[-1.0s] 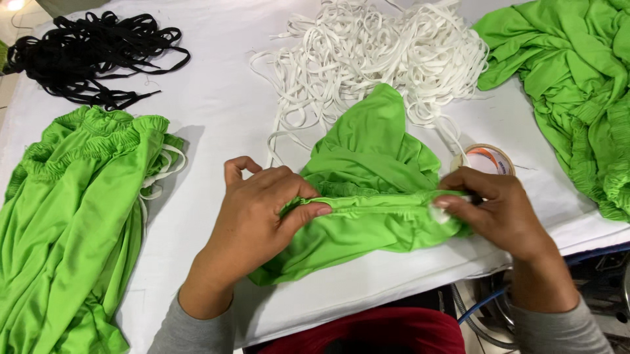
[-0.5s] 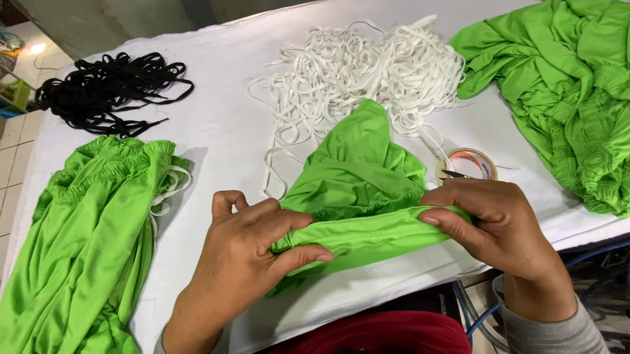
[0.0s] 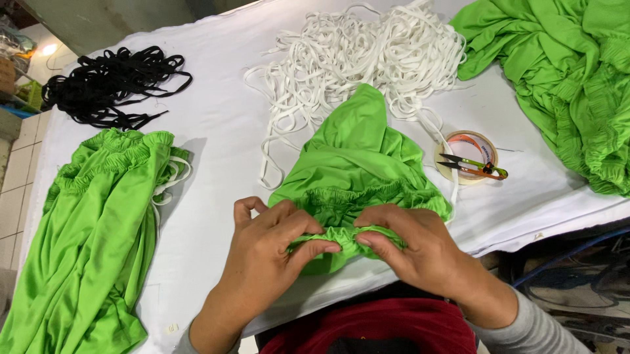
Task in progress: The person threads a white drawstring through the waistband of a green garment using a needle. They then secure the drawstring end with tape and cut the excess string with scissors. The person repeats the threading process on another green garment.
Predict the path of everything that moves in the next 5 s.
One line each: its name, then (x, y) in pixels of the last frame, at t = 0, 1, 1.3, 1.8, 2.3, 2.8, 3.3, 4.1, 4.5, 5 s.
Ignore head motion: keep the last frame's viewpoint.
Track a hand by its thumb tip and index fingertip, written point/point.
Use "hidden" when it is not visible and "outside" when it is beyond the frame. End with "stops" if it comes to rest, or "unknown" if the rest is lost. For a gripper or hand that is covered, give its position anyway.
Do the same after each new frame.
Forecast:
green garment with elastic waistband: (356, 182) (335, 187) (331, 194) (326, 190) (328, 193) (330, 186) (329, 191) stops
white drawstring: (453, 175) (404, 154) (398, 141) (387, 155) (383, 169) (385, 146) (382, 156) (388, 159) stops
left hand: (333, 246)/(316, 235) (316, 254)/(306, 238) (283, 250)/(269, 256) (297, 258)/(277, 242) (301, 248)/(295, 241) (308, 245)/(292, 240) (308, 298)/(294, 231) (304, 255)/(294, 257) (292, 240)/(276, 249) (311, 255)/(300, 243)
right hand: (368, 240)/(368, 215) (366, 241)/(366, 231) (409, 197)/(396, 182) (374, 231)/(367, 218) (352, 249)/(351, 230) (346, 238)/(337, 205) (389, 233)/(383, 220) (358, 248)/(354, 223) (368, 210)/(358, 167) (382, 232)/(373, 223)

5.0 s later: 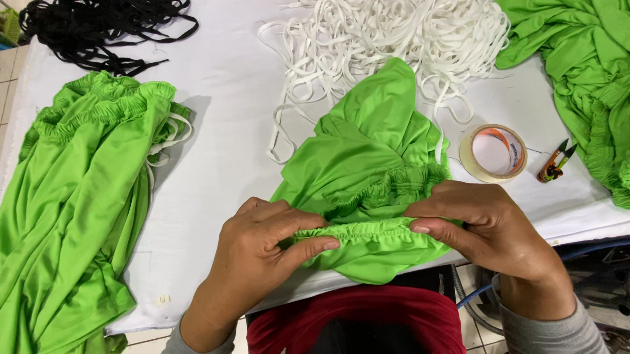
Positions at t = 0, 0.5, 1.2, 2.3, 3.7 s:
green garment with elastic waistband: (366, 177) (362, 176) (365, 171) (368, 170) (373, 166)
white drawstring: (439, 146) (442, 128) (428, 138) (425, 130) (429, 130)
left hand: (335, 246)/(322, 231) (292, 233)/(272, 235) (335, 250)/(320, 236) (324, 252)/(317, 225) (335, 243)/(318, 225)
right hand: (416, 230)/(405, 218) (455, 163)/(432, 156) (407, 231)/(395, 221) (433, 220)/(419, 207) (432, 228)/(417, 216)

